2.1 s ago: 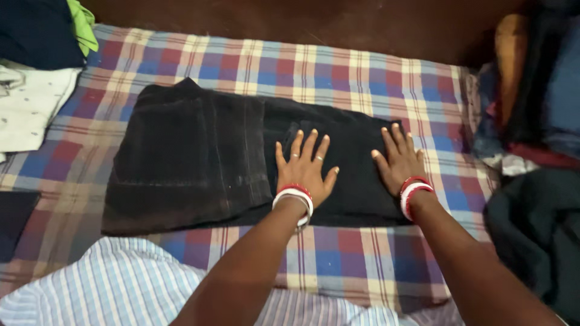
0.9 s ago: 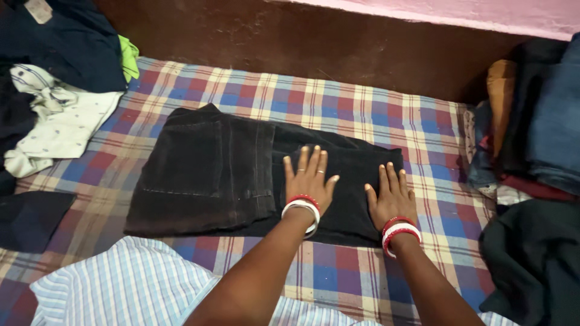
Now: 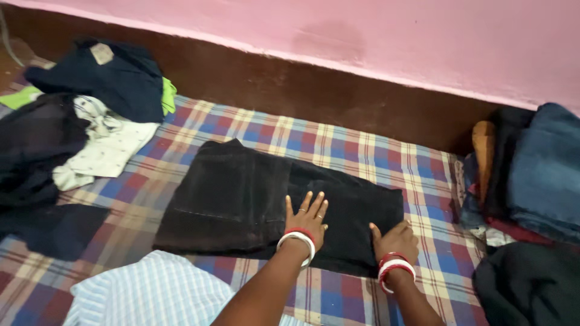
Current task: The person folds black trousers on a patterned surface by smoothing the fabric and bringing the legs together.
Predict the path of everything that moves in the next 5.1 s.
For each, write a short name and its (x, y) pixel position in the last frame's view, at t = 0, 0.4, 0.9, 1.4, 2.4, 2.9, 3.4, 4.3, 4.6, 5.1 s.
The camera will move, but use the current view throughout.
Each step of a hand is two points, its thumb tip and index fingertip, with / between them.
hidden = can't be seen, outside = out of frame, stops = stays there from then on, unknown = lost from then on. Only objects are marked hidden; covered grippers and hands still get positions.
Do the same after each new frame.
black trousers: (281, 206) (282, 213) (256, 204) (255, 204) (261, 209) (333, 214) (328, 210) stops
left hand: (325, 226)/(325, 201) (307, 209)/(295, 198) (234, 159)/(239, 172) (227, 189)/(210, 189) (216, 195)/(202, 187) (288, 198)/(272, 192) (327, 220)/(322, 193) (330, 210)/(322, 183) (319, 213)/(319, 183) (326, 209)/(318, 184)
right hand: (371, 224)/(406, 219) (376, 220)/(383, 221) (247, 162)/(278, 131) (281, 212)/(285, 192) (296, 214)/(322, 197) (373, 202)/(387, 177) (339, 227)/(345, 202) (370, 179)/(383, 182) (308, 198)/(330, 177) (363, 179)/(374, 166)

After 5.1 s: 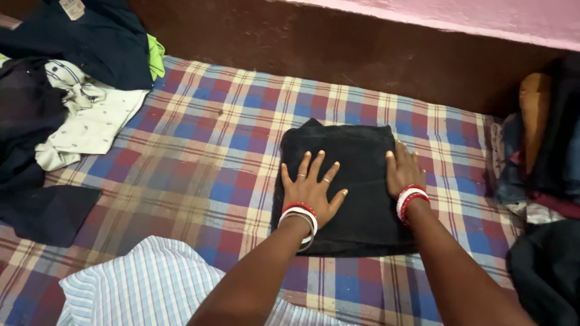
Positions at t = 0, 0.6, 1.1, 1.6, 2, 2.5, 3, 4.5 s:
left hand: (344, 191)/(335, 162) (346, 192)/(337, 161) (346, 192)/(337, 163) (342, 194)/(333, 164) (348, 194)/(339, 166) (342, 178)/(324, 150) (337, 157)/(319, 132) (319, 195)/(310, 167)
right hand: (386, 154)/(398, 139) (380, 198)/(398, 174) (365, 173)/(395, 158) (353, 165)/(357, 139) (364, 182)/(382, 158) (363, 185)/(384, 161) (361, 186)/(381, 160) (371, 210)/(404, 176)

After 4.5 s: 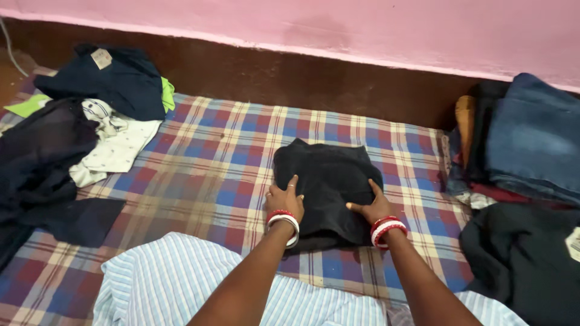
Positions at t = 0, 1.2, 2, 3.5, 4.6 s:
black trousers: (326, 193) (572, 237) (570, 266) hidden hidden
dark navy long-sleeved shirt: (38, 163) (38, 163) (38, 163) (38, 163) (72, 182)
left hand: (303, 196)/(294, 174) (518, 233)/(516, 196) (497, 280)/(510, 245) (168, 200)/(159, 181) (116, 215)/(84, 210)
right hand: (345, 207)/(370, 179) outside (521, 251)/(559, 239) (176, 203)/(170, 182) (157, 209)/(136, 203)

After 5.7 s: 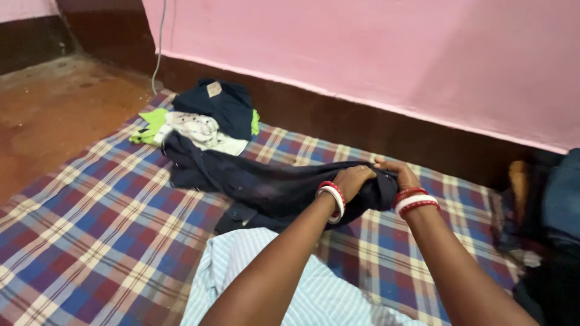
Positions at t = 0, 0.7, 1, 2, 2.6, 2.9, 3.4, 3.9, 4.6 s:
dark navy long-sleeved shirt: (290, 188) (425, 209) (411, 224) (370, 235) (416, 236) (466, 171) (412, 239) (407, 240) (387, 227)
left hand: (374, 177)/(376, 173) (406, 163)/(405, 149) (398, 175)/(393, 165) (363, 236)/(346, 209) (408, 199)/(404, 195) (443, 144)/(428, 148) (406, 210)/(393, 183) (384, 248)/(376, 225) (354, 223)/(340, 206)
right hand: (382, 163)/(376, 158) (514, 156)/(503, 133) (474, 176)/(468, 161) (375, 234)/(396, 207) (434, 218)/(446, 207) (509, 139)/(529, 124) (423, 182)/(426, 167) (413, 190)/(424, 181) (397, 242)/(395, 222)

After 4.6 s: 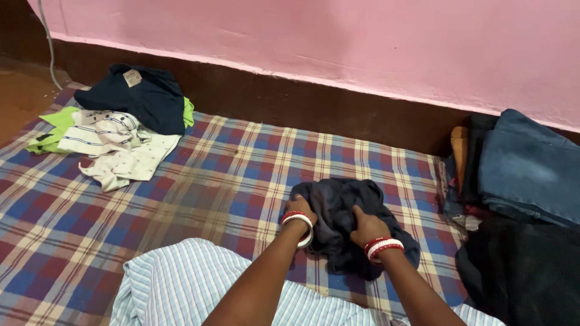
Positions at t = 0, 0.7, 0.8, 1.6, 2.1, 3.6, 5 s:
dark navy long-sleeved shirt: (344, 220) (375, 198) (361, 212) (366, 223) (354, 221) stops
left hand: (312, 215)/(296, 197) (327, 130)/(328, 121) (339, 117)/(338, 106) (376, 180)/(361, 164) (337, 148)/(336, 140) (342, 180)/(324, 170) (369, 136)/(361, 148)
right hand: (357, 232)/(354, 209) (401, 173)/(417, 154) (378, 210)/(384, 182) (411, 159)/(402, 144) (376, 198)/(375, 185) (369, 187)/(372, 181) (377, 165)/(380, 152)

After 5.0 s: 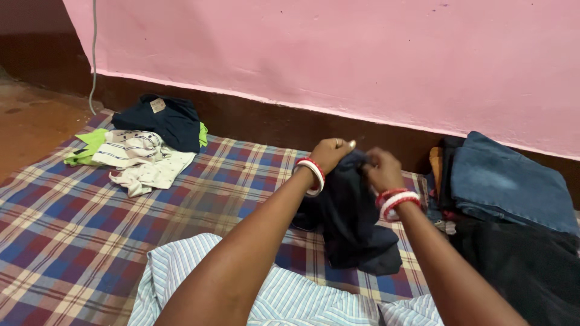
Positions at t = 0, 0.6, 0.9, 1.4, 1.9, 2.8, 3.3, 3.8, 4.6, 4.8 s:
dark navy long-sleeved shirt: (349, 213) (345, 230) (344, 228) (353, 203) (345, 231) (344, 216) (347, 215) (350, 220) (345, 226) (344, 227)
left hand: (355, 144)/(350, 155) (342, 175)/(336, 171) (347, 176)/(349, 176) (334, 162)/(334, 156) (348, 213)/(336, 189) (349, 167)/(347, 166) (340, 170)/(343, 167) (330, 180)/(330, 176) (326, 232)/(317, 214) (331, 223)/(323, 217)
right hand: (363, 168)/(365, 158) (353, 185)/(349, 177) (359, 209)/(356, 184) (379, 172)/(377, 153) (349, 194)/(345, 190) (370, 185)/(361, 176) (356, 187)/(347, 164) (373, 208)/(382, 194) (359, 236)/(367, 208) (355, 238)/(367, 217)

